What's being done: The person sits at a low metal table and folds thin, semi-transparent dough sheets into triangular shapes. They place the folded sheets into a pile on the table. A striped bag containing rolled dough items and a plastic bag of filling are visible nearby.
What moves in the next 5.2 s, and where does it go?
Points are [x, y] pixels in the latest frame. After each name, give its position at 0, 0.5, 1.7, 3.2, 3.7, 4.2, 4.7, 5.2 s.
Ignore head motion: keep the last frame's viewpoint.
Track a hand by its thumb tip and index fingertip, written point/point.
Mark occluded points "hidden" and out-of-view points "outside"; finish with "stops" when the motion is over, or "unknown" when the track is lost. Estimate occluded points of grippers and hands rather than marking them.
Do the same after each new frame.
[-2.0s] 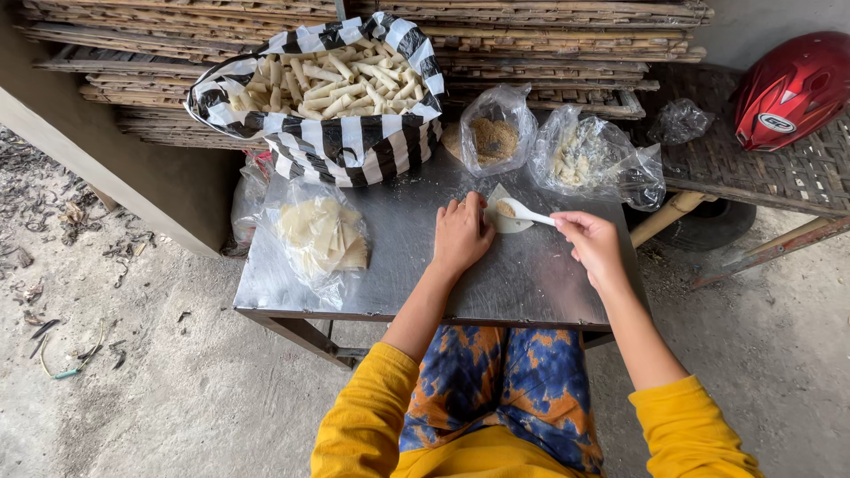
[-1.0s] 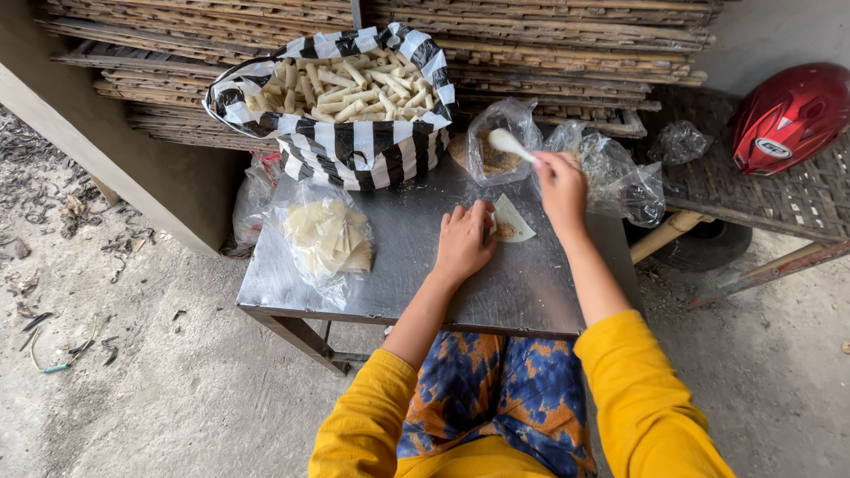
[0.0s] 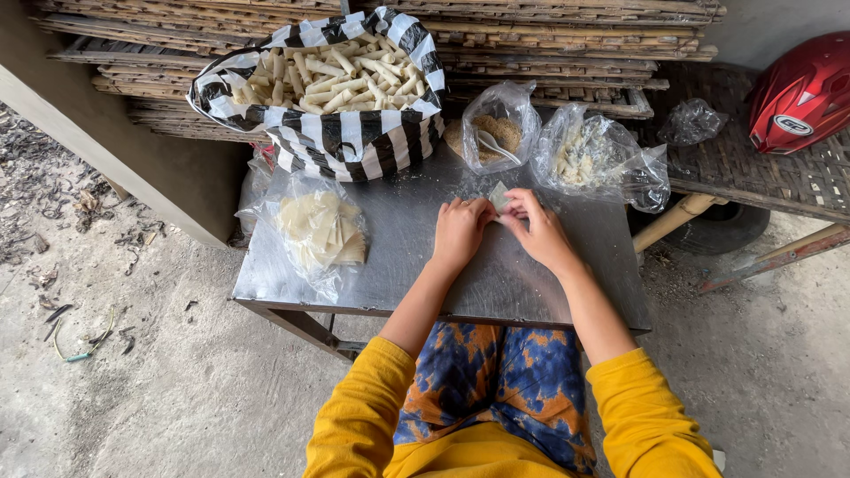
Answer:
dough wrapper with brown filling: [499, 204] [499, 203] [494, 198] [515, 148] hidden hidden hidden hidden
clear plastic bag of dough sheets: [319, 231] [319, 231] [319, 231] [319, 231] [319, 231] [319, 231] [328, 226] [426, 209]
left hand: [489, 216]/[487, 216] [495, 216]/[488, 209] [487, 199]/[485, 200] [470, 188]/[466, 174] [472, 199]/[469, 181] [475, 189]/[474, 180] [321, 219]/[273, 220] [428, 209]/[412, 189]
right hand: [503, 218]/[507, 195] [506, 209]/[505, 190] [501, 202]/[501, 201] [524, 165]/[533, 149] [427, 153]/[424, 133] [503, 154]/[499, 147] [475, 177]/[470, 173] [451, 220]/[449, 158]

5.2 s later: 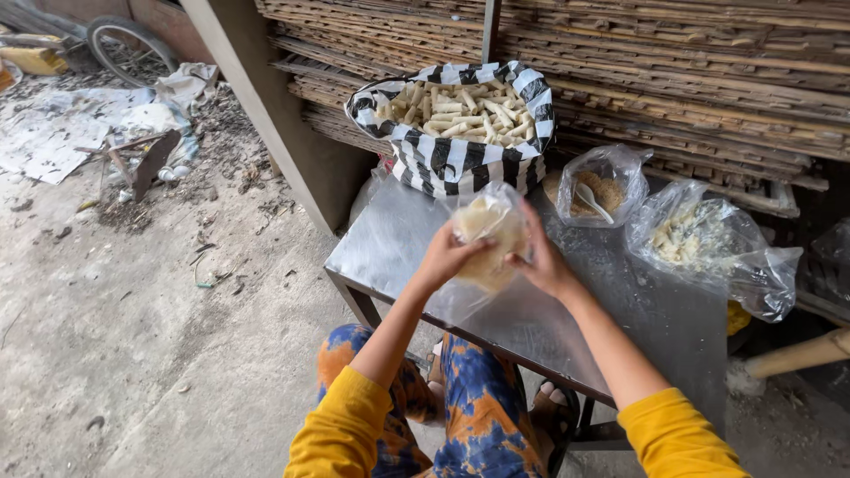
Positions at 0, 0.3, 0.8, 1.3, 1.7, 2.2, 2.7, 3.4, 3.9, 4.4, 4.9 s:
clear plastic bag of dough sheets: [487, 243] [538, 229] [551, 238] [535, 244] [538, 241] [535, 242] [540, 265] [530, 270] stops
left hand: [488, 244]/[481, 223] [541, 228]/[536, 199] [532, 212]/[536, 197] [505, 201]/[523, 205] [505, 198]/[520, 199] [503, 198]/[519, 200] [529, 209]/[545, 223] [526, 209]/[544, 226] [526, 210]/[543, 229] [530, 209]/[547, 231] [535, 208]/[550, 241]
right hand: [507, 258]/[521, 204] [538, 250]/[540, 233] [568, 242]/[560, 230] [590, 210]/[603, 209] [665, 205]/[675, 200] [668, 234]/[652, 241] [610, 243]/[613, 236] [550, 274]/[553, 236] [551, 271]/[542, 246] [563, 253]/[557, 238] [593, 228]/[586, 220]

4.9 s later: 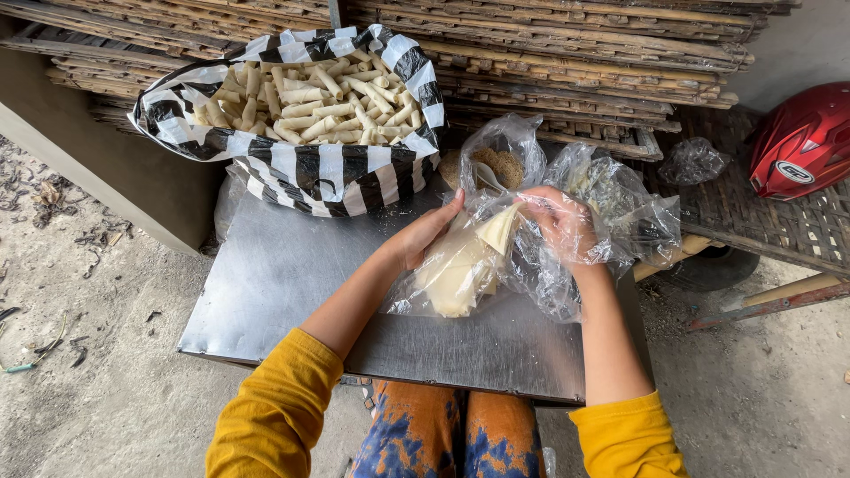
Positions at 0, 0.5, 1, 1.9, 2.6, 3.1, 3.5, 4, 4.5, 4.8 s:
clear plastic bag of dough sheets: [460, 266] [450, 268] [408, 219] [438, 215] [463, 238] [356, 272] [347, 261] stops
stack of triangular dough sheets: [499, 228] [514, 216] [615, 262] [536, 260] [536, 260] [539, 281] [533, 279] [517, 268] [468, 242] [483, 239]
left hand: [459, 192]/[479, 222] [467, 227]/[462, 223] [396, 182]/[398, 140] [427, 185]/[428, 154] [473, 226]/[465, 184] [331, 246]/[326, 205] [492, 257]/[473, 224] [494, 278]/[494, 256] [456, 220]/[453, 214] [464, 215]/[461, 213]
right hand: [529, 205]/[520, 197] [536, 199]/[528, 188] [649, 230]/[643, 216] [548, 205]/[528, 171] [481, 230]/[474, 213] [519, 240]/[513, 228] [515, 270]/[501, 237] [516, 273]/[513, 256] [508, 250]/[511, 243] [501, 252]/[507, 242]

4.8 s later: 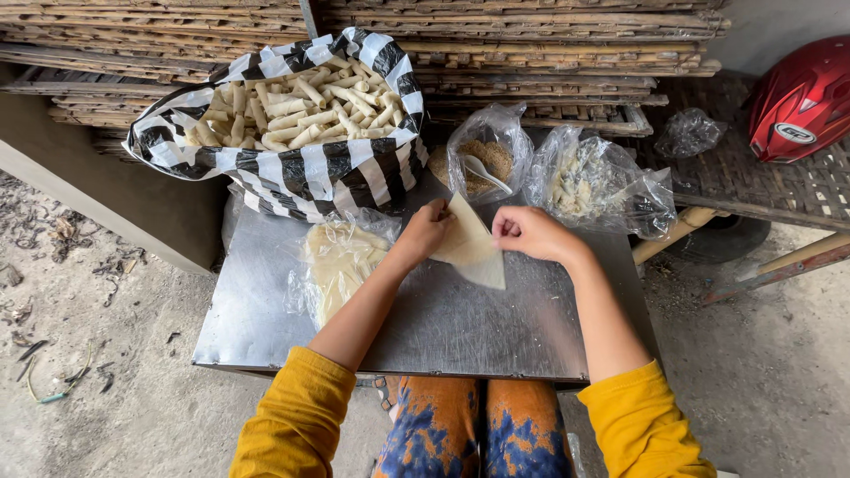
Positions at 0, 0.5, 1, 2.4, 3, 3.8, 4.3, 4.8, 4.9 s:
stack of triangular dough sheets: [464, 235] [434, 185] [451, 209] [461, 224] [448, 229] [442, 236] [439, 240] stops
thin triangular dough sheet: [486, 270] [499, 259] [496, 246] [472, 267] stops
left hand: [454, 214]/[452, 212] [411, 174]/[416, 171] [434, 188]/[440, 189] [445, 188]/[468, 198] [455, 193]/[465, 207] [444, 201]/[457, 204] [453, 201]/[463, 207] stops
right hand: [494, 246]/[499, 236] [506, 225]/[493, 224] [500, 224]/[500, 204] [482, 205]/[491, 203] [475, 207]/[482, 207] [467, 214]/[468, 198] [467, 219]/[470, 203] [470, 215]/[475, 199] [471, 211]/[474, 201]

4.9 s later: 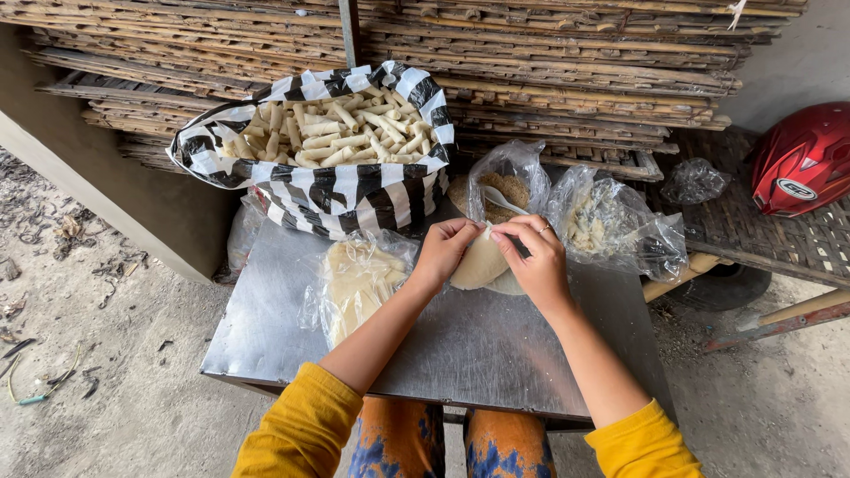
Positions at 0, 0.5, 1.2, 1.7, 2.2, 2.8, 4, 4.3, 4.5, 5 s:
stack of triangular dough sheets: [478, 260] [454, 224] [458, 234] [470, 252] [481, 249] [465, 229] [483, 248] [487, 254] [484, 250] [466, 249]
thin triangular dough sheet: hidden [462, 262] [503, 270] [504, 280] stops
thin triangular dough sheet: hidden hidden hidden hidden hidden [475, 258] [528, 275] [530, 275] [531, 276] [553, 309]
left hand: [478, 225]/[485, 233] [434, 198]/[448, 212] [434, 200]/[448, 212] [450, 218]/[460, 226] [478, 233]/[482, 233] [456, 216]/[462, 217] [485, 229]/[481, 226] [488, 226]/[493, 231] [475, 221]/[484, 233] [459, 236]/[457, 220]
right hand: [495, 235]/[498, 226] [502, 261]/[504, 265] [520, 261]/[522, 257] [517, 262]/[517, 257] [491, 241]/[494, 223] [497, 254]/[498, 245] [501, 243]/[509, 238] [498, 240]/[504, 232] [505, 244]/[509, 238] [519, 284]/[522, 280]

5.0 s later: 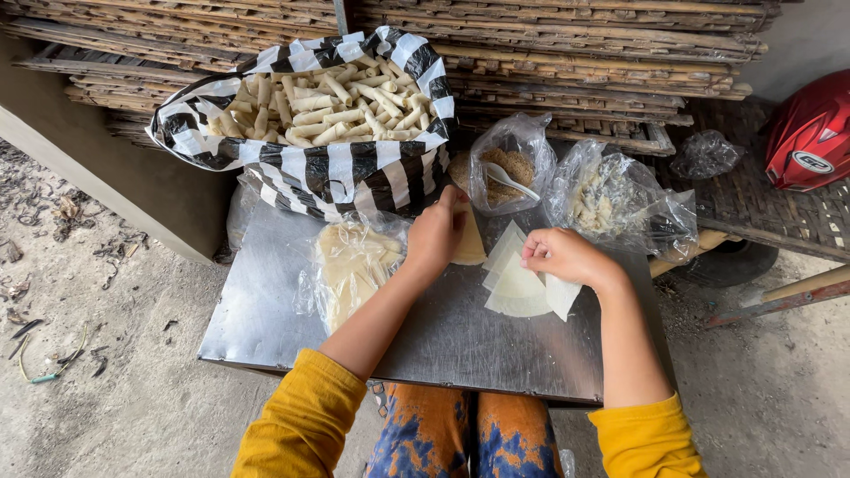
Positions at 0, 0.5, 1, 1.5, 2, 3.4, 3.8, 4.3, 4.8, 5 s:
stack of triangular dough sheets: [469, 239] [474, 247] [455, 228] [455, 228] [455, 228] [455, 228] [455, 228] [468, 243] [513, 243] [524, 253]
thin triangular dough sheet: [559, 291] [558, 290] [521, 254] [502, 230] [491, 217] [517, 260] [511, 256] [511, 256] hidden hidden
left hand: [462, 216]/[460, 200] [473, 221]/[476, 199] [516, 257]/[524, 240] [506, 228]/[509, 222] [481, 209]/[483, 207] [488, 220]/[478, 213] [478, 227]/[472, 223] [449, 234]/[423, 216] [482, 249]/[485, 221] [492, 257]/[505, 225]
right hand: [524, 266]/[527, 261] [525, 264]/[534, 242] [523, 261]/[522, 222] [512, 236]/[509, 223] [493, 243]/[494, 240] [538, 291]/[546, 267] [542, 288]/[556, 254] [512, 244]/[512, 230] [504, 235]/[506, 219] [520, 230]/[527, 209]

